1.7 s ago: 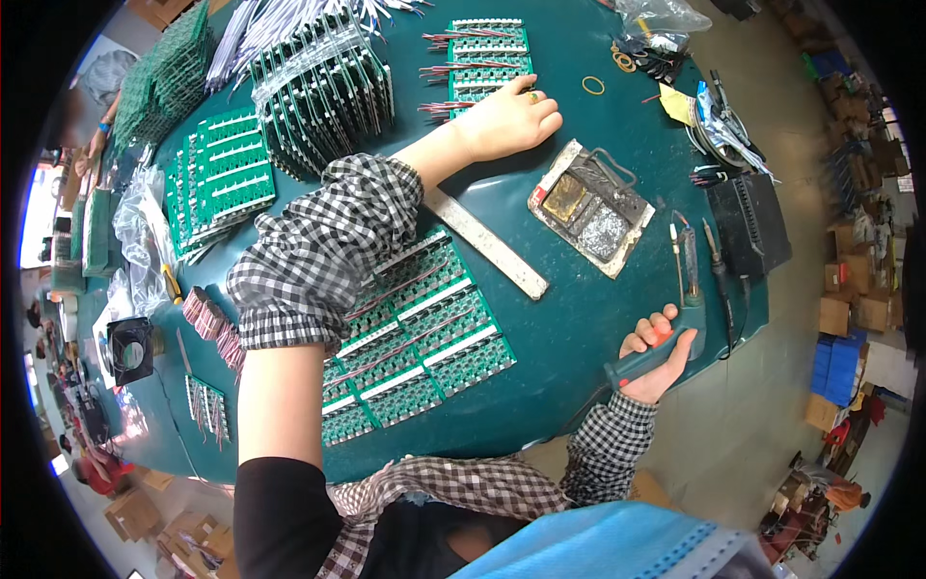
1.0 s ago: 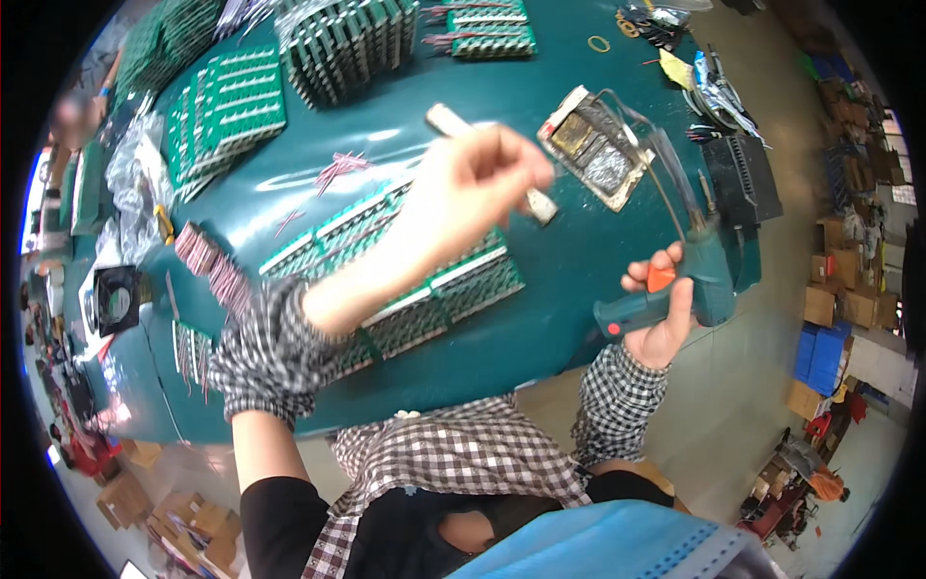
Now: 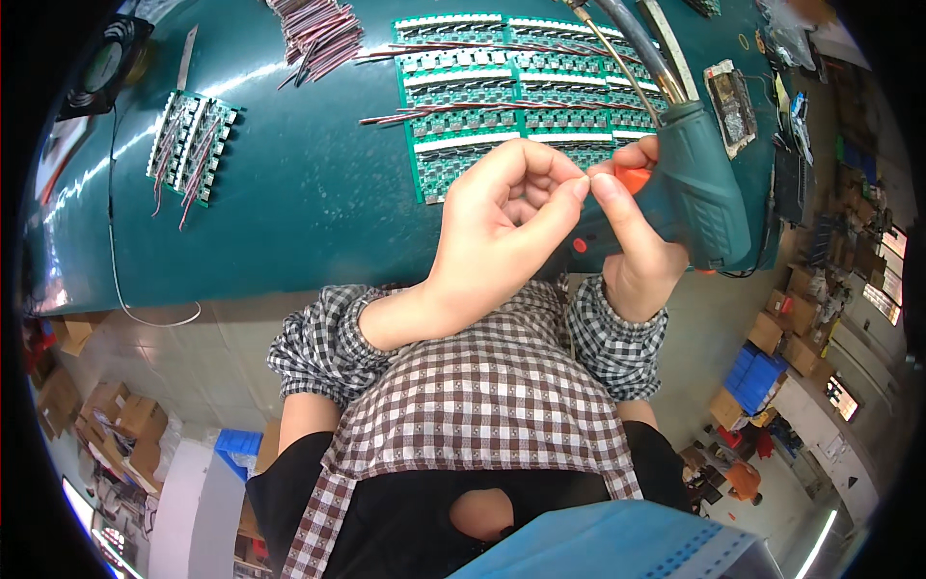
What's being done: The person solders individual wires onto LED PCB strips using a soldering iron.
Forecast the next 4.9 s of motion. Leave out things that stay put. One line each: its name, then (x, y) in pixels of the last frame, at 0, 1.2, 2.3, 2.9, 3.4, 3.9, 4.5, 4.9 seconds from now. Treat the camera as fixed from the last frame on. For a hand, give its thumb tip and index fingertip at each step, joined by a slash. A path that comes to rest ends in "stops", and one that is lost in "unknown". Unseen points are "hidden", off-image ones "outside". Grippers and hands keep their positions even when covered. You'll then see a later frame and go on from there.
green soldering gun: (692, 152) (681, 208) (748, 227) (754, 231) (776, 230) (777, 227) (787, 243) (797, 290)
short red and white wire: (586, 175) (436, 182) (375, 192) (330, 198) (327, 198) (335, 197) (339, 194) (349, 189)
left hand: (580, 189)/(573, 175) (454, 176)/(444, 173) (369, 194)/(361, 194) (329, 194)/(318, 199) (328, 195)/(318, 201) (335, 195)/(326, 198) (337, 189)/(328, 195) (344, 186)/(337, 189)
right hand: (596, 182)/(641, 134) (686, 238)/(643, 205) (743, 241)/(764, 227) (750, 244)/(762, 226) (755, 235)/(768, 227) (755, 231)/(763, 226) (769, 246)/(773, 237) (766, 265)/(778, 245)

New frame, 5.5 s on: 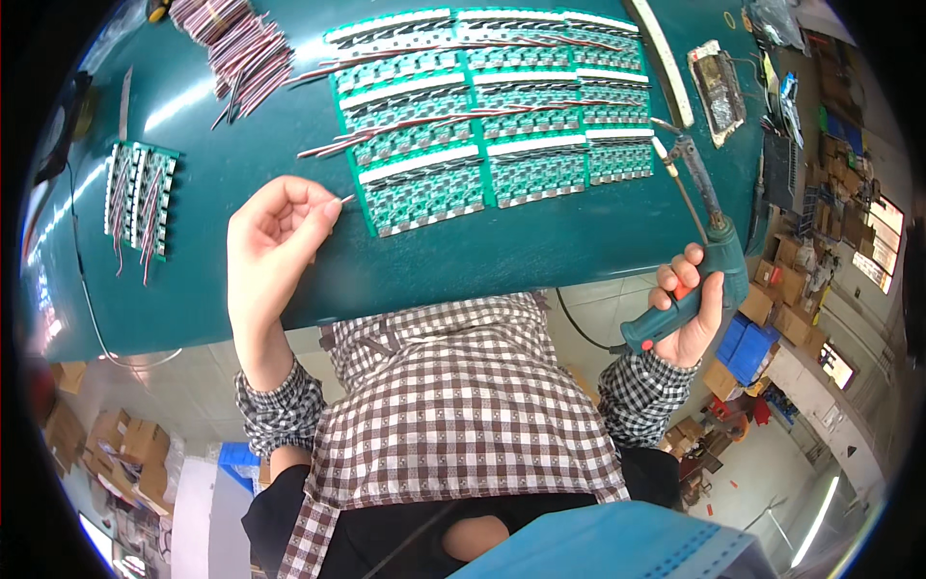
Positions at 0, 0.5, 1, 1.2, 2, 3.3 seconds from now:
green soldering gun: (722, 249) (684, 235) (623, 274) (612, 282) (585, 295) (574, 295)
short red and white wire: (334, 204) (342, 209) (362, 216) (366, 215) stops
left hand: (333, 205)/(328, 204) (353, 202)/(345, 196) (366, 208)/(361, 205) stops
right hand: (722, 276)/(693, 251) (691, 267)/(654, 244) (601, 320)/(591, 264) (586, 329)/(581, 269) (546, 340)/(550, 296) (533, 339)/(539, 305)

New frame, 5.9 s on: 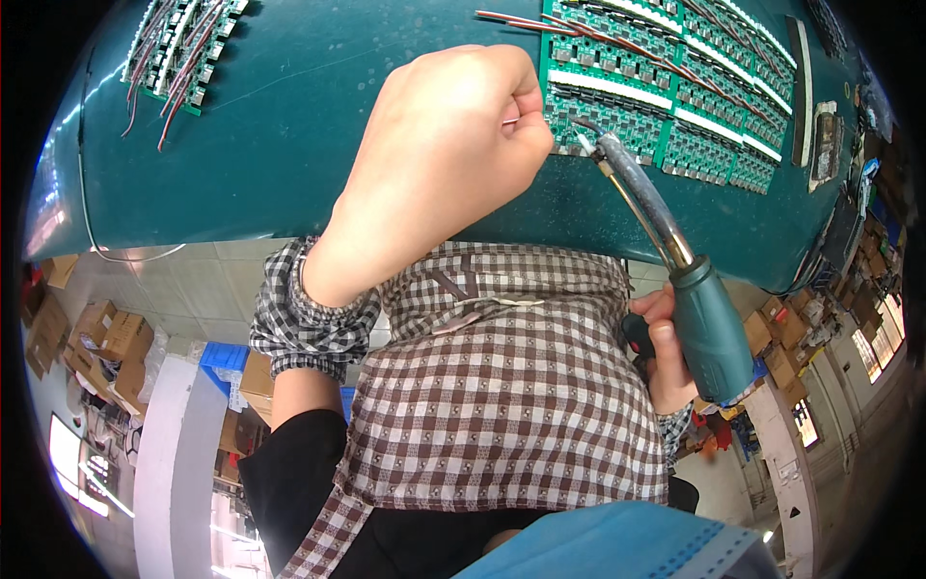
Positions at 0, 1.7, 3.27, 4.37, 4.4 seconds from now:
green soldering gun: (700, 292) (689, 288) (835, 435) (692, 302) (692, 301)
short red and white wire: (515, 122) (516, 123) (454, 117) (509, 127) (510, 127)
left hand: (515, 112)/(517, 109) (519, 117)/(514, 109) (471, 113)/(465, 108) (513, 122)/(510, 115) (515, 122)/(512, 115)
right hand: (648, 325)/(656, 286) (639, 320)/(642, 296) (816, 366)/(830, 357) (651, 330)/(647, 293) (647, 328)/(646, 292)

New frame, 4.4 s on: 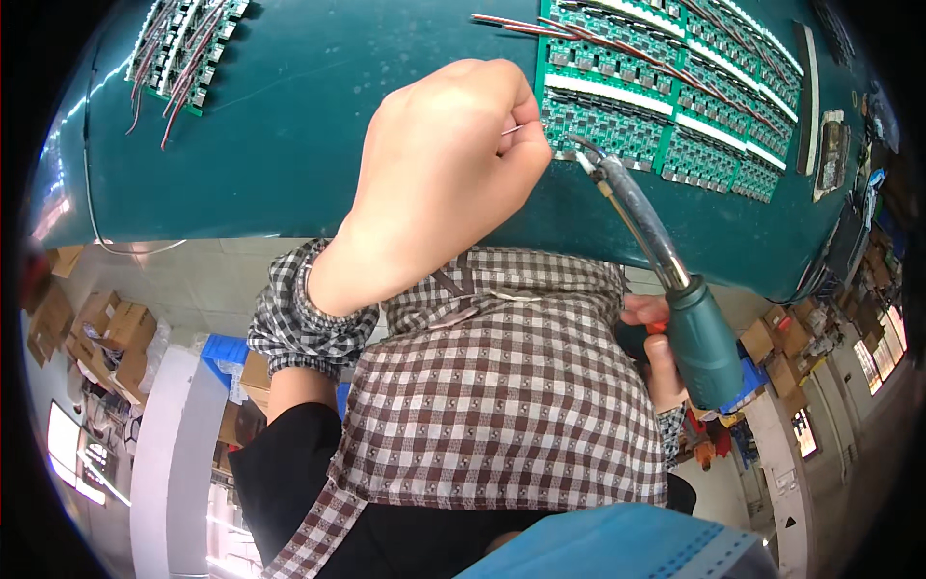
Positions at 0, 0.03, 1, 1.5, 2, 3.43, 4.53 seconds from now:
left hand: (520, 124)/(517, 117) (521, 124)/(518, 117) (524, 128)/(522, 121) (525, 127)/(524, 119) (523, 130)/(519, 120) (532, 126)/(524, 120) (538, 127)/(528, 121)
right hand: (652, 338)/(649, 301) (648, 337)/(648, 299) (614, 333)/(640, 289) (623, 340)/(645, 299) (648, 336)/(658, 282) (642, 331)/(647, 299) (641, 327)/(644, 304)

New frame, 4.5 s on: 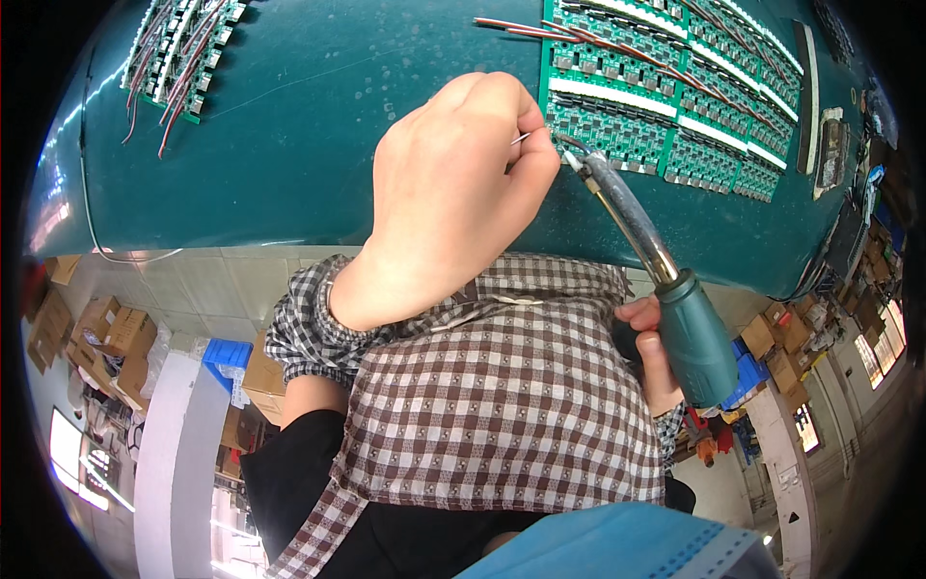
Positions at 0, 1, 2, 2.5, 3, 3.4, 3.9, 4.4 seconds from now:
green soldering gun: (684, 305) (712, 310) (768, 264) (757, 277) (743, 274) (744, 273) (759, 273) (771, 212)
short red and white wire: hidden hidden hidden outside (433, 16) outside (476, 46) (643, 230)
short red and white wire: hidden hidden hidden outside (436, 12) outside stops
short red and white wire: hidden hidden hidden (410, 1) (434, 18) (426, 1) (471, 48) (635, 229)
left hand: (532, 132)/(521, 126) (532, 129)/(525, 125) outside (380, 11)/(367, 2) (406, 21)/(393, 11) (395, 12)/outside (486, 51)/(470, 45) (604, 240)/(616, 235)
right hand: (638, 332)/(642, 307) (670, 337)/(675, 294) (747, 295)/(737, 246) (732, 310)/(724, 259) (720, 305)/(712, 255) (719, 303)/(713, 254) (730, 306)/(724, 249) (671, 230)/(722, 179)

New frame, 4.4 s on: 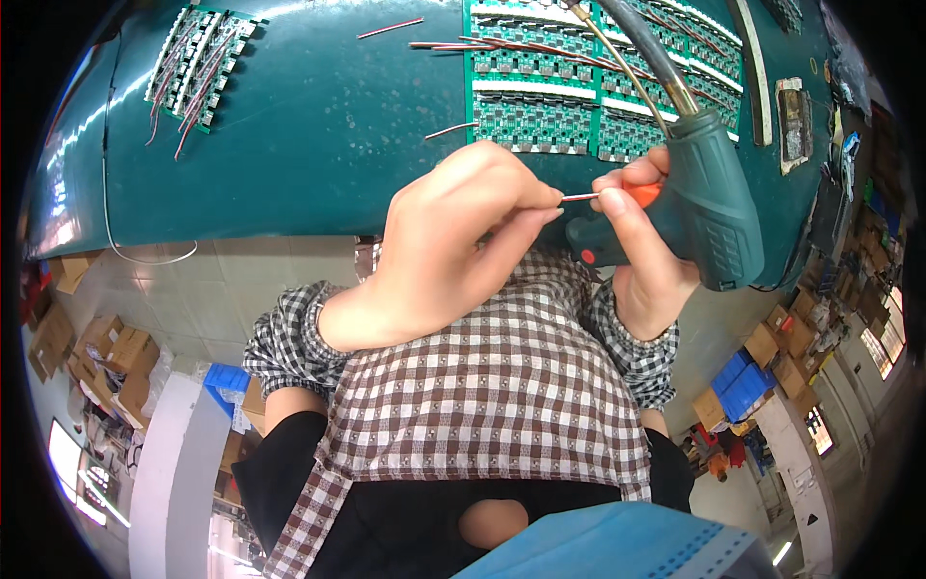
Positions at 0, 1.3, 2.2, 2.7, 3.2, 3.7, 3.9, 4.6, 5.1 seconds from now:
green soldering gun: (702, 159) (702, 173) (706, 188) (709, 260) (681, 274) (663, 276) (660, 277) stops
short red and white wire: (576, 197) (575, 198) (569, 181) (461, 131) (474, 130) stops
short red and white wire: (570, 198) hidden (296, 42) (296, 42) (296, 42) (296, 42) (296, 42) hidden hidden
left hand: (541, 211)/(546, 200) (543, 171)/(541, 164) (545, 191)/(545, 179) (465, 128)/(465, 119) (478, 128)/(470, 121) stops
right hand: (604, 194)/(649, 143) (606, 202)/(651, 155) (612, 204)/(648, 169) (676, 301)/(669, 241) (646, 305)/(650, 251) (619, 307)/(625, 266) (614, 308)/(621, 269) (607, 306)/(615, 283) (586, 320)/(630, 263)

